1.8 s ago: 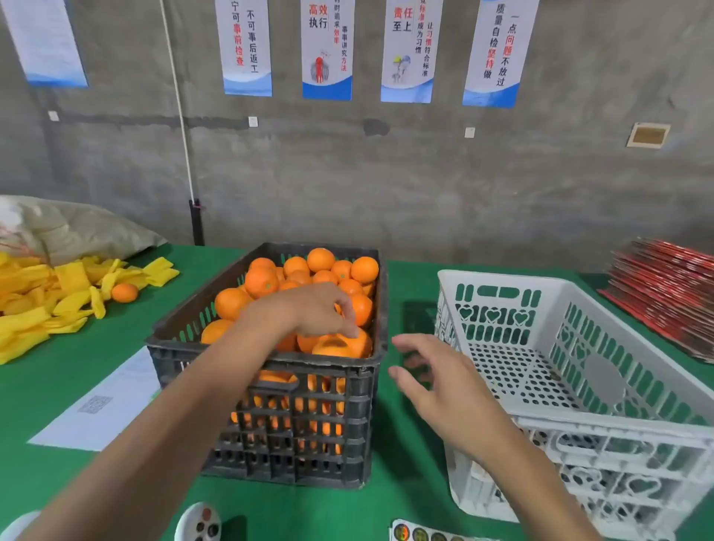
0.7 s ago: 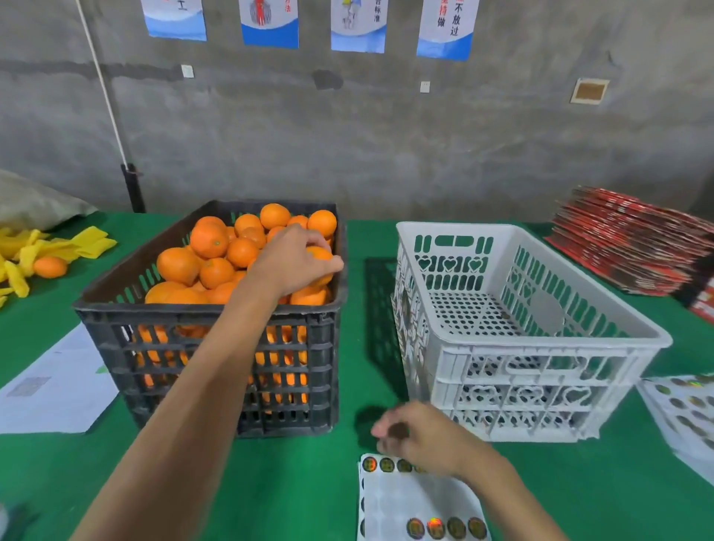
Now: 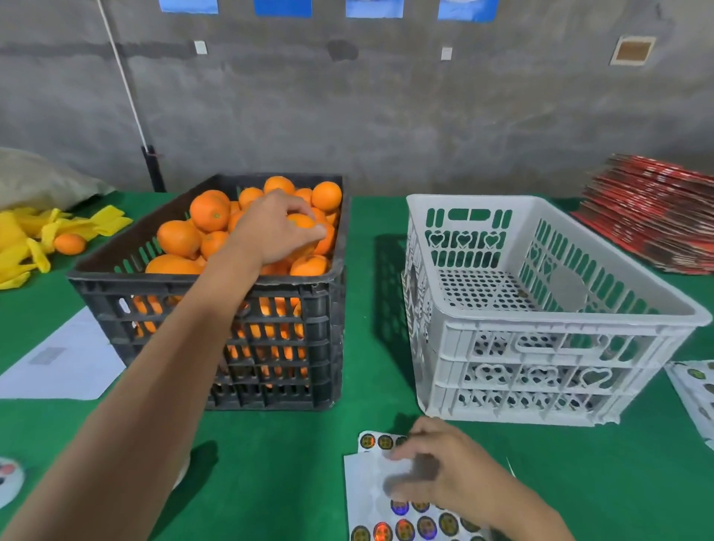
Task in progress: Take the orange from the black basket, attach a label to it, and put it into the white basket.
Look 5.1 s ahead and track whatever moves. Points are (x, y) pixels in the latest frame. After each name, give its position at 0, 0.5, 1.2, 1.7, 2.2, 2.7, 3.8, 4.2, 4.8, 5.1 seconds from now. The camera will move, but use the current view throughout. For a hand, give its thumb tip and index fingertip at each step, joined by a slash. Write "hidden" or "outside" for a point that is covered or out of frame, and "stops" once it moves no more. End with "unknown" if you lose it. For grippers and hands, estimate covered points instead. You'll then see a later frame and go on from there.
orange: (298, 235) (291, 236) (290, 238) (293, 239) (293, 239) (293, 239) (368, 213) (465, 228) (526, 289) (526, 289)
orange: hidden hidden hidden hidden hidden hidden hidden hidden (287, 217) (359, 230)
sheet of round stickers: (407, 502) (411, 506) (411, 503) (402, 483) (401, 489) (400, 489) (396, 484) stops
left hand: (323, 229)/(317, 225) (315, 230)/(311, 224) (317, 228)/(311, 223) (319, 230)/(314, 226) (319, 228)/(313, 223) (317, 228)/(312, 223) (363, 177)/(370, 216) (298, 212)/(305, 212) (305, 236)/(290, 195) (382, 242)/(358, 194)
right hand: (389, 494)/(383, 453) (395, 523)/(391, 489) (393, 497)/(384, 460) (389, 465)/(381, 448) (387, 473)/(381, 445) (391, 461)/(389, 458) (369, 238)/(381, 193) (451, 247)/(474, 219) (396, 360)/(394, 352) (415, 468)/(412, 445)

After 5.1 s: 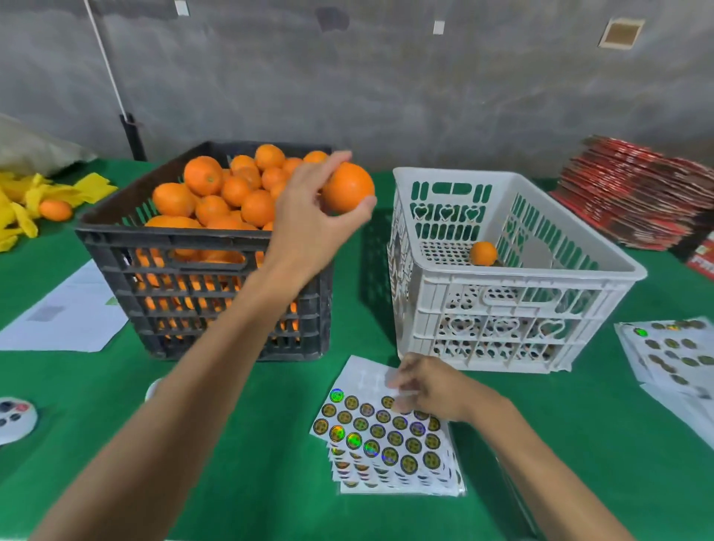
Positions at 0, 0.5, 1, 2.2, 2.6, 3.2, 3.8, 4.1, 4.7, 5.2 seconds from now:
orange: (348, 189) (371, 347) (365, 355) (349, 353) (347, 354) (355, 333) (386, 239) (457, 212) (456, 258) (456, 296)
sheet of round stickers: (376, 413) (381, 425) (380, 422) (380, 419) (379, 422) (374, 370) stops
left hand: (369, 199)/(347, 156) (386, 347)/(368, 322) (378, 354)/(363, 331) (360, 350)/(343, 331) (358, 352)/(340, 332) (367, 328)/(344, 304) (392, 222)/(389, 205) (319, 177)/(324, 165) (246, 231)/(240, 205) (364, 215)/(343, 172)
right hand: (393, 404)/(392, 387) (387, 409)/(382, 390) (385, 413)/(381, 392) (364, 416)/(364, 388) (389, 408)/(383, 395) (400, 330)/(395, 333) (396, 230)/(392, 210) (446, 214)/(457, 190) (441, 241)/(428, 227) (381, 326)/(375, 319)

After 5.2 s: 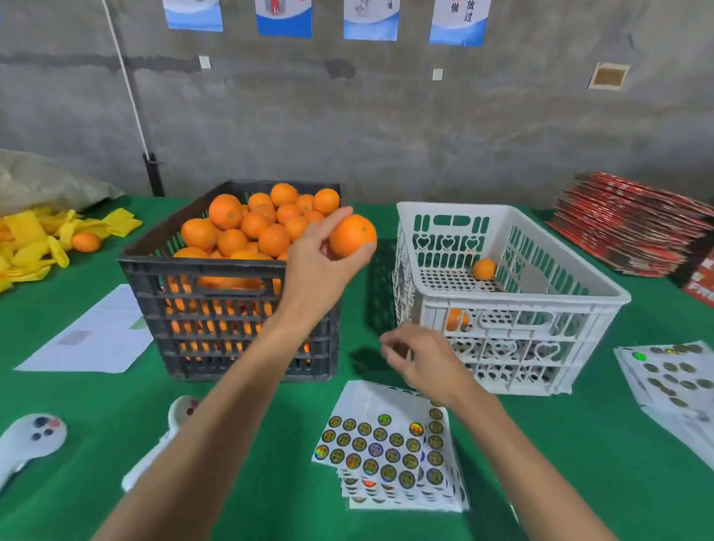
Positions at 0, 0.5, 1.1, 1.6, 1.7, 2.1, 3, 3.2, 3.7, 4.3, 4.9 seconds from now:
orange: (353, 236) (369, 385) (356, 382) (356, 384) (355, 383) (351, 384) (352, 385) (353, 386) (350, 386) (374, 298) (461, 246)
sheet of round stickers: (374, 433) (386, 443) (382, 439) (382, 439) (381, 439) (380, 440) (379, 440) (379, 437) (381, 441) (382, 413) (382, 413)
left hand: (370, 246)/(351, 210) (378, 386)/(361, 362) (361, 378)/(347, 361) (360, 380)/(346, 363) (360, 380)/(344, 364) (355, 381)/(338, 364) (356, 383)/(340, 367) (357, 385)/(340, 368) (357, 385)/(343, 368) (377, 299)/(367, 284) (316, 231)/(316, 210)
right hand: (385, 346)/(380, 340) (378, 430)/(379, 405) (371, 438)/(373, 407) (380, 419)/(384, 405) (379, 418)/(383, 407) (381, 415)/(381, 415) (373, 419)/(375, 423) (374, 417)/(373, 428) (391, 411)/(384, 424) (391, 303)/(387, 281) (457, 251)/(468, 226)

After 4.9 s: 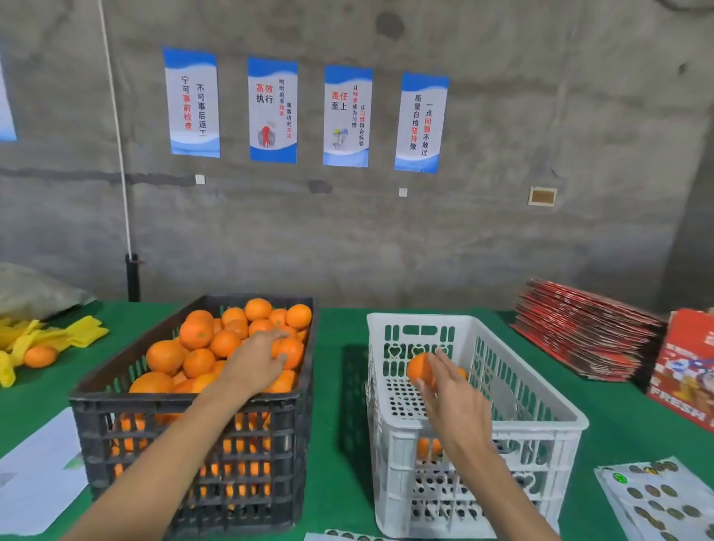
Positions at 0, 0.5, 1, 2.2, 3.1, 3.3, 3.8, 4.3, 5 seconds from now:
orange: (288, 351) (294, 353) (303, 317) outside (331, 468) (334, 443) (407, 358) (413, 407) (422, 485)
left hand: (285, 355)/(286, 332) (298, 367)/(305, 334) (311, 325)/(292, 297) outside/(331, 533) (332, 478)/(328, 457) (333, 450)/(334, 444) (305, 342)/(310, 347) (262, 380)/(261, 345) (305, 342)/(292, 309)
right hand: (420, 376)/(429, 350) (393, 368)/(399, 350) (378, 379)/(382, 357) outside (341, 468)/(343, 466) (331, 477)/(336, 432) (402, 374)/(416, 341) (383, 369)/(388, 351) (377, 387)/(374, 367)

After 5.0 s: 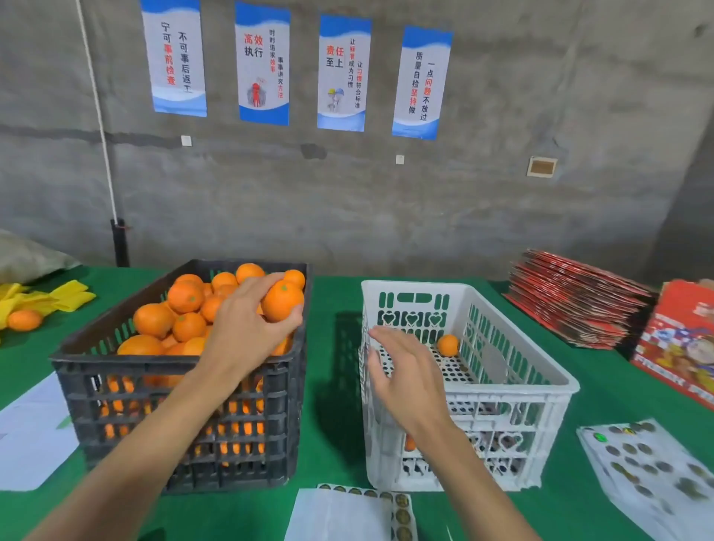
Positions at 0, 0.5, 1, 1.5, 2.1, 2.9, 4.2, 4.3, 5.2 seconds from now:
orange: (282, 301) (314, 494) (303, 510) (300, 511) (298, 511) (334, 393) (405, 362) stops
orange: (293, 278) (293, 278) (293, 278) (293, 278) (293, 278) (293, 278) (296, 280) (296, 280) (307, 491)
sheet of round stickers: (340, 519) (340, 519) outside outside outside (339, 527) stops
left hand: (299, 306)/(285, 272) (330, 516)/(317, 464) (312, 517)/(294, 479) (306, 515)/(288, 481) (307, 515)/(288, 482) (348, 391)/(332, 373) (293, 292)/(302, 270) (293, 286)/(300, 267) (322, 507)/(310, 464)
right hand: (373, 352)/(370, 332) (342, 510)/(335, 503) outside outside/(334, 540) outside (353, 395)/(346, 382) (383, 308)/(388, 286) (384, 307)/(388, 286) (335, 510)/(332, 485)

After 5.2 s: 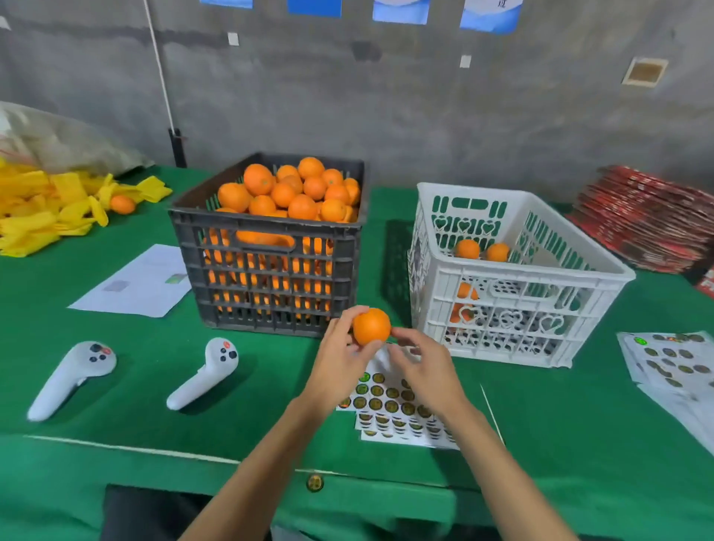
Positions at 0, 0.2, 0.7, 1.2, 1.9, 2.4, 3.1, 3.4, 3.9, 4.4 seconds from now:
orange: (370, 327) (354, 352) (350, 352) (353, 350) (352, 348) (353, 346) stops
left hand: (381, 342)/(373, 310) (363, 359)/(346, 338) (358, 358)/(341, 341) (359, 360)/(342, 341) (357, 355)/(341, 339) (360, 354)/(344, 336) stops
right hand: (390, 347)/(388, 332) (372, 384)/(377, 367) (371, 382)/(380, 370) (373, 374)/(377, 366) (381, 364)/(386, 355) (383, 363)/(384, 353) (378, 365)/(387, 354) (381, 362)/(383, 353) (384, 359)/(385, 356) (382, 374)/(390, 353)

